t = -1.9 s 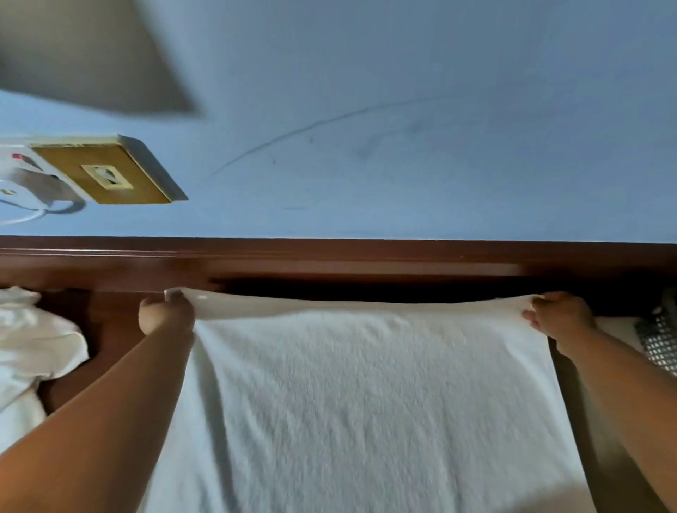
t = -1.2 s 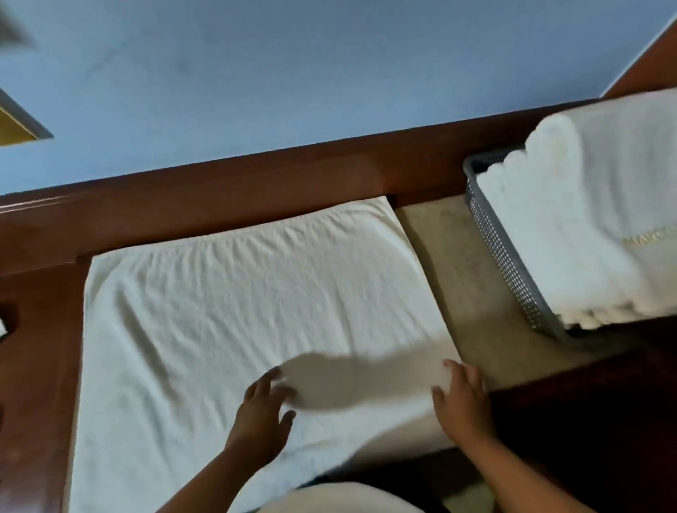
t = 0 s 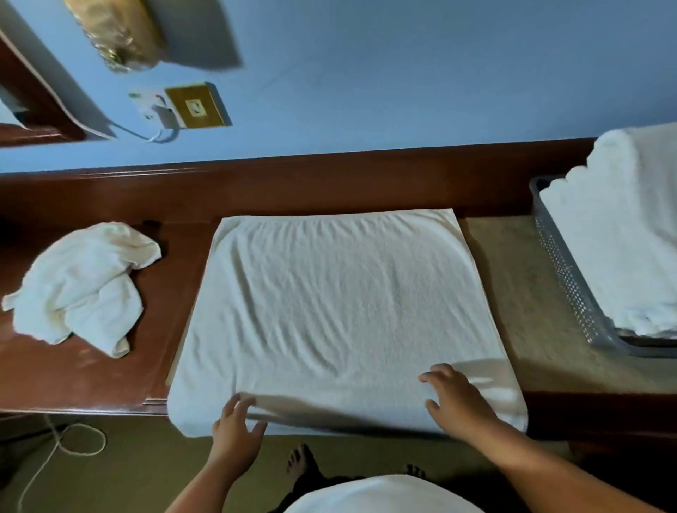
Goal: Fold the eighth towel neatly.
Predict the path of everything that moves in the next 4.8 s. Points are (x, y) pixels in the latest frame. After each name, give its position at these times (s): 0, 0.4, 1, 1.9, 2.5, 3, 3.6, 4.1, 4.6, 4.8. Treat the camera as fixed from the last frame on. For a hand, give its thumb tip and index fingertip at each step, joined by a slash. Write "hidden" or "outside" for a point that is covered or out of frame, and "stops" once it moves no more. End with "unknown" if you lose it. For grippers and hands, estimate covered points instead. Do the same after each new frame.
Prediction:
white towel with gold hotel lettering: (344, 323) (344, 323) (319, 300) (369, 325) (381, 313) (381, 317) (385, 309) (377, 302) stops
left hand: (262, 423)/(257, 405) (189, 412)/(180, 390) (184, 383)/(176, 387) (387, 503)/(386, 488) (301, 441)/(296, 443) (297, 476)/(282, 467) (333, 356)/(325, 327) (336, 250)/(319, 230) (333, 237)/(314, 218) (334, 280)/(326, 257)
right hand: (426, 398)/(420, 372) (293, 396)/(293, 364) (205, 355)/(186, 336) (417, 360)/(396, 336) (373, 441)/(396, 434) (410, 442)/(415, 453) (353, 346)/(359, 317) (349, 228)/(368, 226) (382, 230)/(389, 228) (407, 280)/(416, 270)

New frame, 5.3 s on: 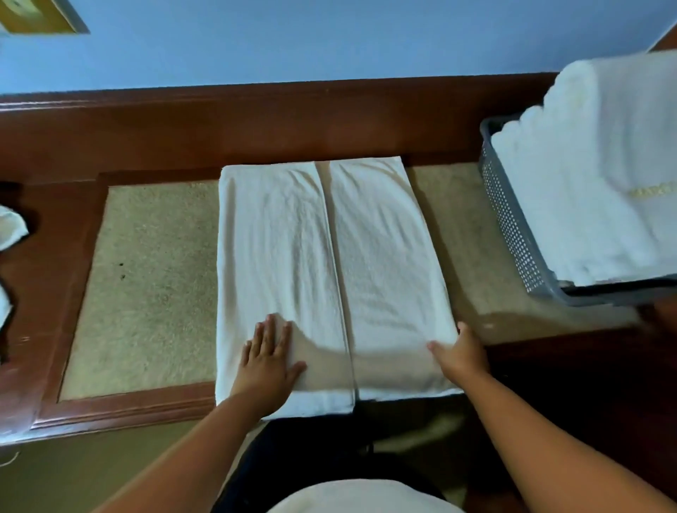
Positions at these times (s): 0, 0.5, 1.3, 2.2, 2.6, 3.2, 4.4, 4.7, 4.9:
white towel with gold hotel lettering: (333, 288) (338, 311) (274, 311) (290, 265) (284, 260) (284, 287) (255, 422) outside outside
left hand: (304, 360)/(282, 317) (276, 416)/(274, 382) (197, 438)/(211, 408) (276, 274)/(270, 231) (241, 174)/(234, 199) (244, 331)/(240, 313) outside outside outside
right hand: (426, 344)/(454, 330) (455, 391)/(453, 383) (296, 423)/(289, 389) (323, 288)/(328, 257) (293, 188)/(304, 163) (317, 324)/(337, 279) outside outside outside

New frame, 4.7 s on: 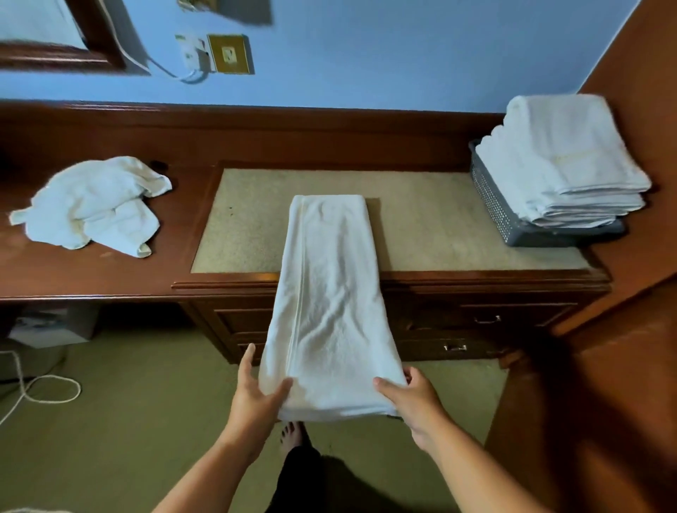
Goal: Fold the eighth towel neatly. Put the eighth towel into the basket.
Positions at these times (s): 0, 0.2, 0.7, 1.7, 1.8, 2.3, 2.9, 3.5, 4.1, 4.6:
white towel with gold hotel lettering: (332, 309) (333, 323) (340, 343) (345, 291) (341, 276) (330, 258) (329, 258) (335, 138) (337, 200) (445, 116)
left hand: (292, 381)/(254, 344) (288, 397)/(239, 356) (287, 408)/(271, 361) (294, 326)/(291, 301) (294, 294)/(289, 271) (297, 222)/(298, 213) (310, 216)/(301, 222) (299, 159)/(298, 147) (319, 208)/(315, 221) (414, 86)/(426, 87)
right hand: (374, 380)/(389, 371) (386, 394)/(408, 355) (403, 406)/(396, 395) (417, 357)/(411, 317) (400, 313)/(400, 285) (362, 210)/(365, 207) (350, 219)/(367, 226) (376, 173)/(377, 155) (360, 220)/(363, 227) (491, 92)/(490, 93)

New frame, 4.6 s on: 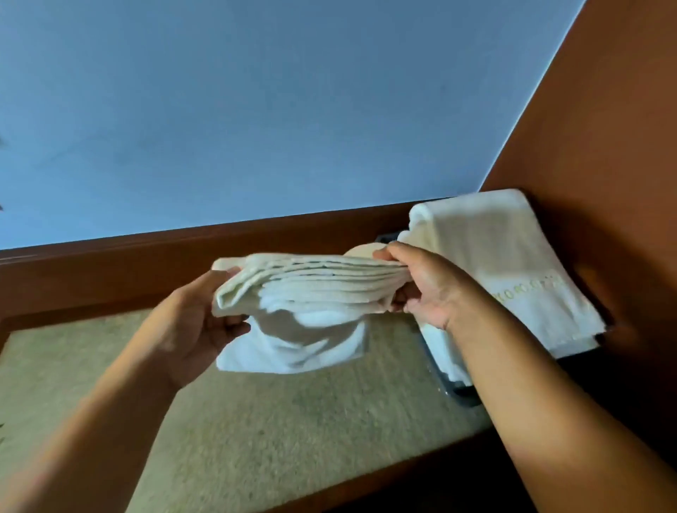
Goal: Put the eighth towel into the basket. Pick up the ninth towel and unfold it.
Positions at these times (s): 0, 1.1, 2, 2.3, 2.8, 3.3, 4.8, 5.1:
white towel with gold hotel lettering: (307, 307) (517, 269) (519, 252) stops
left hand: (237, 274)/(255, 278) (489, 219)/(470, 221) (436, 336)/(440, 343) (369, 429)/(380, 439) outside outside unknown
right hand: (378, 255)/(373, 272) (612, 312)/(610, 308) (515, 381)/(517, 360) (457, 494)/(449, 483) outside outside unknown

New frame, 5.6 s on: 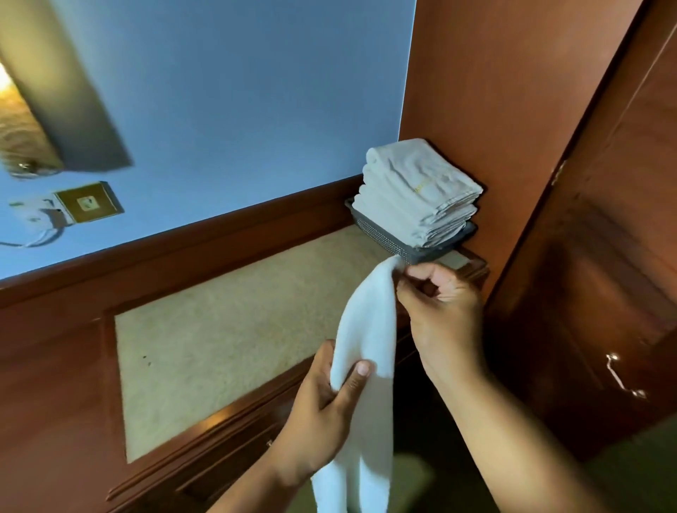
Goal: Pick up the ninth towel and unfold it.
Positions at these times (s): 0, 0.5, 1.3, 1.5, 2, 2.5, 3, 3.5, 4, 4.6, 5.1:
loose white towel: (362, 391) (313, 420) (294, 404) (329, 412) (313, 406) (313, 399) (334, 416) (388, 389) (360, 400) (331, 424) (374, 417)
left hand: (368, 360)/(365, 352) (292, 309)/(298, 299) (162, 349)/(164, 380) (339, 344)/(309, 340) (288, 320)/(287, 332) (298, 337)/(297, 350) (433, 313)/(407, 296) (326, 342)/(340, 340) (494, 284)/(444, 312) (346, 300)/(305, 356) (420, 337)/(411, 339)
right hand: (391, 276)/(398, 278) (310, 292)/(313, 291) (433, 337)/(453, 340) (405, 318)/(418, 322) (442, 345)/(434, 330) (441, 285)/(447, 290) (414, 340)/(422, 346) (478, 300)/(460, 312) (439, 344)/(416, 326) (433, 360)/(424, 351) (415, 343)/(437, 325)

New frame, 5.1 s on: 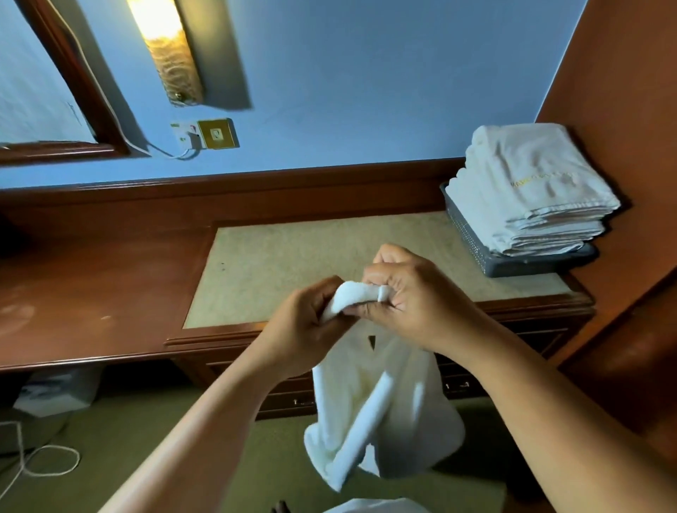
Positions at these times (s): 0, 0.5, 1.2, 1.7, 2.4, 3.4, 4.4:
loose white towel: (376, 397) (364, 391) (359, 401) (361, 381) (365, 347) (356, 364) (387, 378)
left hand: (361, 309)/(357, 310) (351, 257)/(350, 275) (369, 305)/(381, 305) (374, 293)/(375, 289) (272, 352)/(283, 342) (342, 288)/(344, 302) (388, 304)/(391, 319)
right hand: (343, 308)/(371, 301) (372, 368)/(371, 357) (376, 292)/(390, 279) (383, 299)/(394, 283) (464, 215)/(483, 215) (349, 288)/(359, 280) (435, 313)/(421, 309)

